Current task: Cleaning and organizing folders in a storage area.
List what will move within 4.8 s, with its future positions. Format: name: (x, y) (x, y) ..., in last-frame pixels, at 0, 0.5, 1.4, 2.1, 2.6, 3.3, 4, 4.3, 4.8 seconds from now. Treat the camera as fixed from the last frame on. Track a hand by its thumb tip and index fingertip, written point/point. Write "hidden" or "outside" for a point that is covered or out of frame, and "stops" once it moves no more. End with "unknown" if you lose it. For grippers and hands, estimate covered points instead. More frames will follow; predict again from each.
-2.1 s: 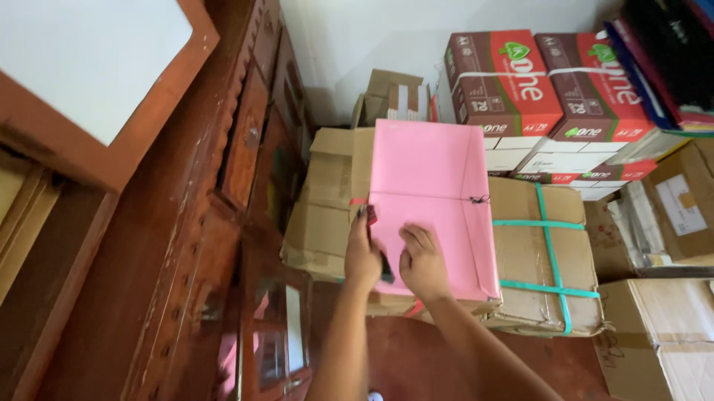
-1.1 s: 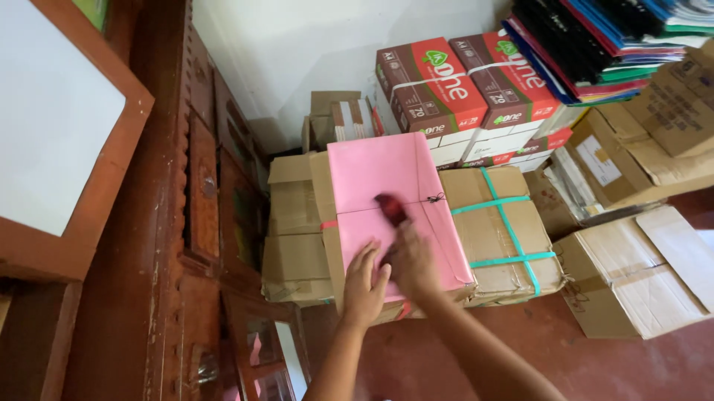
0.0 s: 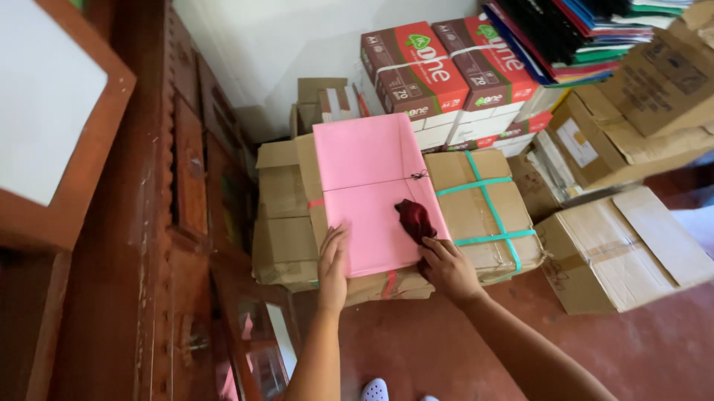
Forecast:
red and black plaid cloth: (419, 228) (370, 244) (366, 192) (348, 156) (394, 153) (399, 147) (370, 224) (348, 240) (345, 235)
left hand: (345, 244)/(351, 229) (336, 248)/(347, 237) (351, 193)/(345, 185) (354, 156)/(339, 142) (357, 153)/(339, 138) (399, 167)/(388, 146) (360, 218)/(351, 204) (347, 237)/(338, 222) (339, 219)/(327, 205)
right hand: (421, 263)/(418, 249) (383, 275)/(378, 266) (370, 208)/(365, 190) (328, 136)/(334, 135) (387, 135)/(385, 115) (394, 144)/(402, 125) (371, 252)/(365, 237) (355, 263)/(348, 249) (354, 233)/(346, 221)

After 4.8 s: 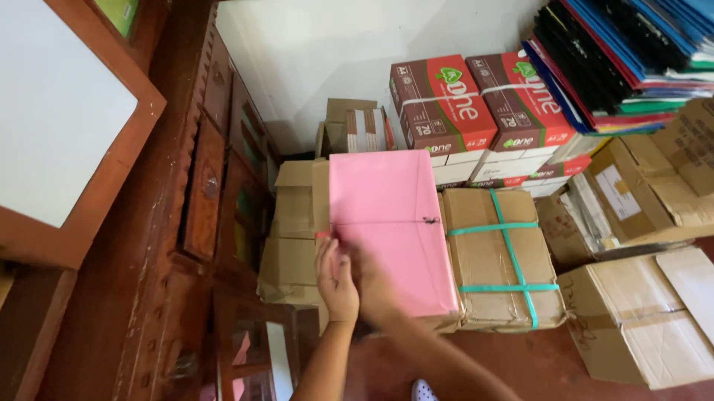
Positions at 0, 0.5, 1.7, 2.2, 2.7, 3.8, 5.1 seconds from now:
pink expanding folder with printed label: (388, 227) (388, 227) (388, 227) (388, 227) (388, 227) (388, 227) (412, 196)
red and black plaid cloth: (353, 267) (402, 194) (392, 245) (425, 247) (431, 198) (448, 223) (436, 175)
left hand: (347, 256)/(337, 239) (359, 217)/(343, 202) (376, 259)/(371, 238) (378, 260)/(379, 243) (426, 225)/(417, 206) (461, 257)/(433, 214) (407, 220)/(397, 194)
right hand: (362, 267)/(356, 252) (407, 181)/(405, 165) (404, 271)/(393, 253) (431, 271)/(423, 248) (426, 223)/(425, 198) (453, 214)/(443, 205) (393, 196)/(415, 174)

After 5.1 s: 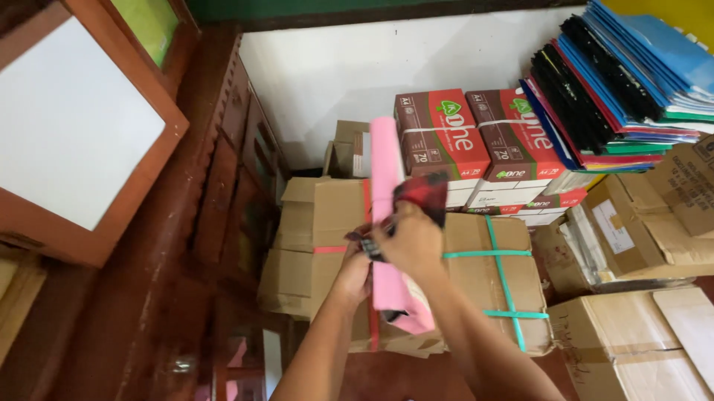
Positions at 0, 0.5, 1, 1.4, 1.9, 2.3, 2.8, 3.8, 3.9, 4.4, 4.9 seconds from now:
pink expanding folder with printed label: (393, 228) (346, 247) (358, 252) (355, 243) stops
red and black plaid cloth: (413, 212) (369, 240) (356, 265) (334, 281) (334, 199) (383, 193) (387, 212) (401, 268) (386, 270) (402, 270) (390, 254)
left hand: (384, 251)/(377, 226) (339, 249)/(318, 242) (329, 259)/(297, 242) (326, 245)/(310, 224) (336, 245)/(323, 223) (335, 237)/(323, 217) (338, 237)/(329, 219) (332, 265)/(329, 248) (334, 269)/(334, 255) (334, 272)/(336, 261) (343, 268)/(332, 247)
right hand: (371, 228)/(395, 209) (360, 259)/(362, 240) (359, 276)/(352, 260) (324, 287)/(320, 262) (333, 209)/(335, 200) (374, 196)/(381, 181) (375, 216)/(385, 192) (390, 272)/(403, 249) (372, 278)/(381, 259) (392, 279)/(406, 254) (377, 267)/(385, 242)

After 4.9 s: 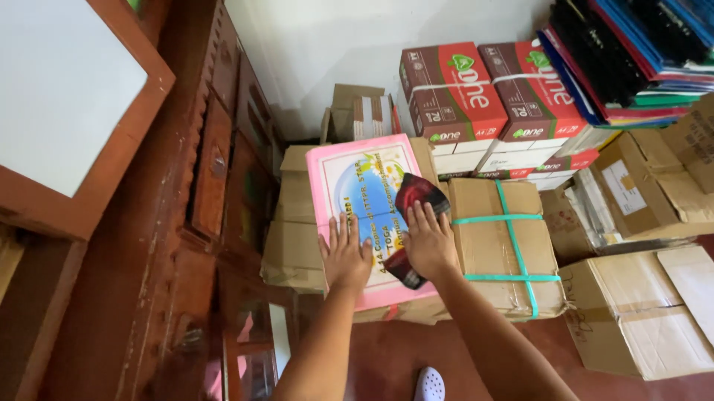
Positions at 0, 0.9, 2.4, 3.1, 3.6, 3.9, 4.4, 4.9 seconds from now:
pink expanding folder with printed label: (377, 218) (377, 218) (377, 218) (376, 217) (388, 228) (399, 223) (494, 154) (544, 97)
red and black plaid cloth: (416, 223) (397, 232) (416, 218) (421, 239) (439, 254) (452, 245) (551, 183) (584, 126)
left hand: (369, 240)/(355, 218) (371, 218)/(364, 194) (356, 210)/(333, 195) (349, 232)/(322, 228) (363, 243)/(335, 232) (377, 235)/(338, 229) (469, 170)/(424, 160) (517, 115)/(482, 105)
right hand: (402, 237)/(409, 210) (388, 256)/(384, 224) (413, 236)/(432, 188) (407, 246)/(433, 207) (418, 256)/(437, 223) (431, 248)/(447, 204) (538, 182)/(545, 145) (578, 121)/(586, 101)

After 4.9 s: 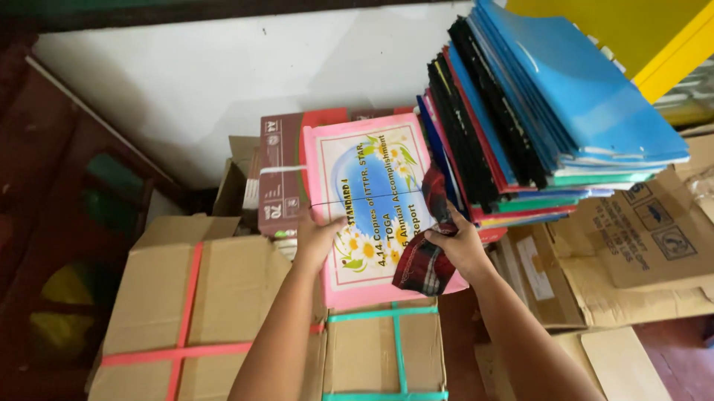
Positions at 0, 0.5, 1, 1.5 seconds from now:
pink expanding folder with printed label: (382, 204) (382, 178) (381, 174) (382, 171)
red and black plaid cloth: (430, 239) (410, 186) (392, 178) (399, 196)
left hand: (350, 222)/(321, 202) (358, 191)/(334, 161) (375, 187)/(362, 169) (374, 215)/(366, 195)
right hand: (418, 236)/(438, 206) (413, 202)/(412, 173) (381, 195)/(386, 170) (393, 222)/(400, 199)

